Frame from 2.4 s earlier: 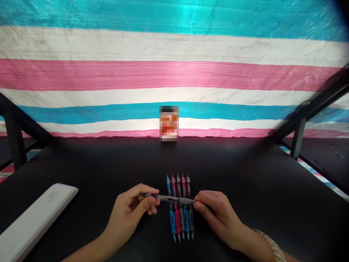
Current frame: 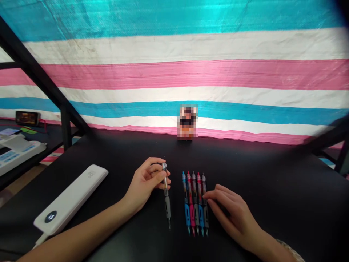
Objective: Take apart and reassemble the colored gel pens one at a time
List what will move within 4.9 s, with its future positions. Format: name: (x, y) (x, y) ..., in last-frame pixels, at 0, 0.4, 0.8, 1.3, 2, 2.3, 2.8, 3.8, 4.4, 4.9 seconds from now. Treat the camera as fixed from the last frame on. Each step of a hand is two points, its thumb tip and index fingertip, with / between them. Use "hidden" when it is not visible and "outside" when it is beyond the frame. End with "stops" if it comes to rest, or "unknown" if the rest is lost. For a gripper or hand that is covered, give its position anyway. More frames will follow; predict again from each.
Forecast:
grey gel pen: (166, 195) (150, 186) (138, 187) (142, 186) (148, 180) stops
blue gel pen: (186, 202) (186, 202) (186, 202) (186, 202) (186, 202) (186, 202) (184, 206) (185, 196) (185, 204) (188, 190)
left hand: (168, 171)/(165, 163) (161, 163)/(157, 157) (153, 168)/(150, 160) (146, 169)/(145, 163) (151, 163)/(150, 156) (183, 202)/(194, 202) (181, 200)/(185, 202) (178, 196)/(182, 189) (177, 199)/(175, 216) (171, 187)/(176, 187)
right hand: (211, 201)/(204, 202) (211, 203)/(204, 203) (210, 203)/(203, 203) (211, 202)/(203, 203) (210, 201)/(204, 203) (210, 200)/(203, 202) (210, 208)/(202, 206) (207, 202)/(200, 198) (212, 203)/(202, 200) (212, 195)/(208, 198)

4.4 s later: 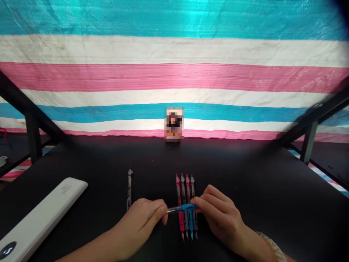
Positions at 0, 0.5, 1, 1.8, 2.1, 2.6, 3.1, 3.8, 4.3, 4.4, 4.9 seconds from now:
blue gel pen: (173, 210) (176, 194) (176, 193) (175, 190) (176, 190) (177, 192) (178, 191) (180, 179) (177, 183) (177, 186) (176, 193)
left hand: (164, 205)/(163, 224) (158, 193)/(163, 193) (158, 192)/(164, 194) (158, 190)/(162, 189) (159, 190)/(161, 186) (158, 192)/(158, 193) (157, 189)/(155, 195) (147, 177)/(147, 180) (150, 180)/(150, 185) (153, 183)/(153, 187) (162, 194)/(159, 194)
right hand: (199, 205)/(189, 204) (199, 197)/(196, 200) (200, 197)/(199, 202) (199, 189)/(200, 198) (198, 191)/(198, 193) (204, 195)/(205, 195) (212, 193)/(212, 194) (221, 186)/(223, 185) (218, 189)/(220, 189) (214, 191)/(215, 191) (205, 194)/(202, 197)

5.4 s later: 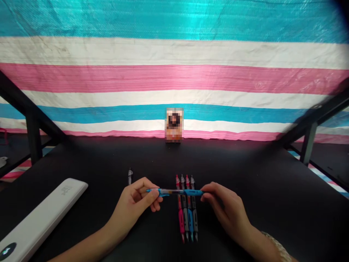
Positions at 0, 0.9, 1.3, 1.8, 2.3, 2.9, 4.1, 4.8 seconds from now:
blue gel pen: (174, 192) (176, 196) (175, 197) (152, 192) (146, 194) (137, 184) (131, 197) (134, 190)
left hand: (161, 188)/(158, 194) (162, 189)/(159, 196) (162, 194)/(159, 194) (149, 175)/(149, 168) (144, 170)/(142, 161) (137, 162)/(134, 152) (140, 179)/(139, 170) (170, 207)/(179, 205)
right hand: (205, 193)/(202, 195) (200, 201)/(198, 204) (201, 200)/(201, 211) (200, 206)/(192, 198) (202, 203)/(194, 197) (202, 201)/(195, 195) (201, 202)/(195, 196) (204, 197)/(196, 196)

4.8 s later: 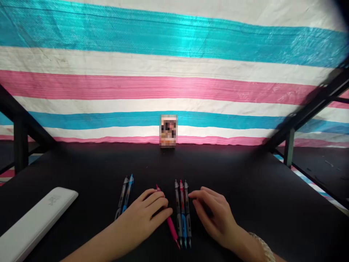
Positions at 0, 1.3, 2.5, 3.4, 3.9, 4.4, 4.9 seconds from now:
pink gel pen: (168, 216) (169, 210) (169, 197) (171, 195) (172, 185) (172, 188) (173, 199)
left hand: (164, 214)/(173, 211) (159, 215)/(164, 211) (148, 198)/(153, 195) (149, 196)/(152, 195) (138, 186)/(142, 187) (138, 186)/(142, 188) (149, 195)/(152, 198)
right hand: (196, 201)/(189, 200) (191, 205)/(187, 206) (192, 199)/(193, 206) (195, 195)/(199, 198) (207, 190)/(211, 192) (208, 191)/(211, 191) (198, 199)/(201, 200)

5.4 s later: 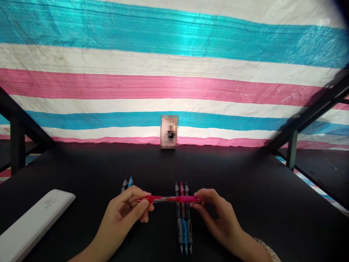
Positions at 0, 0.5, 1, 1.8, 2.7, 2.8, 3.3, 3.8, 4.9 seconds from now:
pink gel pen: (168, 199) (169, 203) (170, 207) (171, 214) (136, 217) (137, 220) (138, 223) (129, 214) (126, 212)
left hand: (148, 199)/(151, 201) (149, 200)/(152, 205) (151, 202)/(154, 206) (147, 212)/(154, 206) (141, 182)/(139, 172) (142, 183)/(140, 175) (146, 188)/(143, 178) (141, 181)/(138, 170) (133, 186)/(138, 177)
right hand: (197, 204)/(195, 199) (198, 204)/(196, 211) (197, 206)/(206, 224) (196, 199)/(205, 228) (196, 202)/(187, 207) stops

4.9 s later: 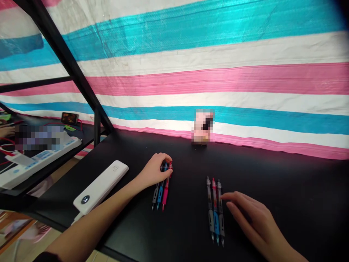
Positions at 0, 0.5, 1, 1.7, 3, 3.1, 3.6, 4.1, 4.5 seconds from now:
pink gel pen: (167, 186) (181, 170) stops
grey gel pen: (210, 208) (210, 208) (198, 208) (201, 198) (205, 191) (206, 191) (205, 190) stops
left hand: (169, 170)/(172, 163) (192, 210)/(216, 206) (201, 207)/(203, 212) (194, 197)/(201, 191) (185, 183)/(190, 184) (186, 183)/(190, 184) (186, 184)/(191, 184) (185, 183)/(189, 182) (185, 183)/(189, 182)
right hand: (229, 205)/(221, 201) (233, 199)/(225, 199) (231, 204)/(223, 205) (226, 205)/(225, 214) (227, 201)/(227, 205) (227, 201)/(226, 203) (232, 196)/(232, 208) (233, 193)/(234, 206) (230, 193)/(230, 200)

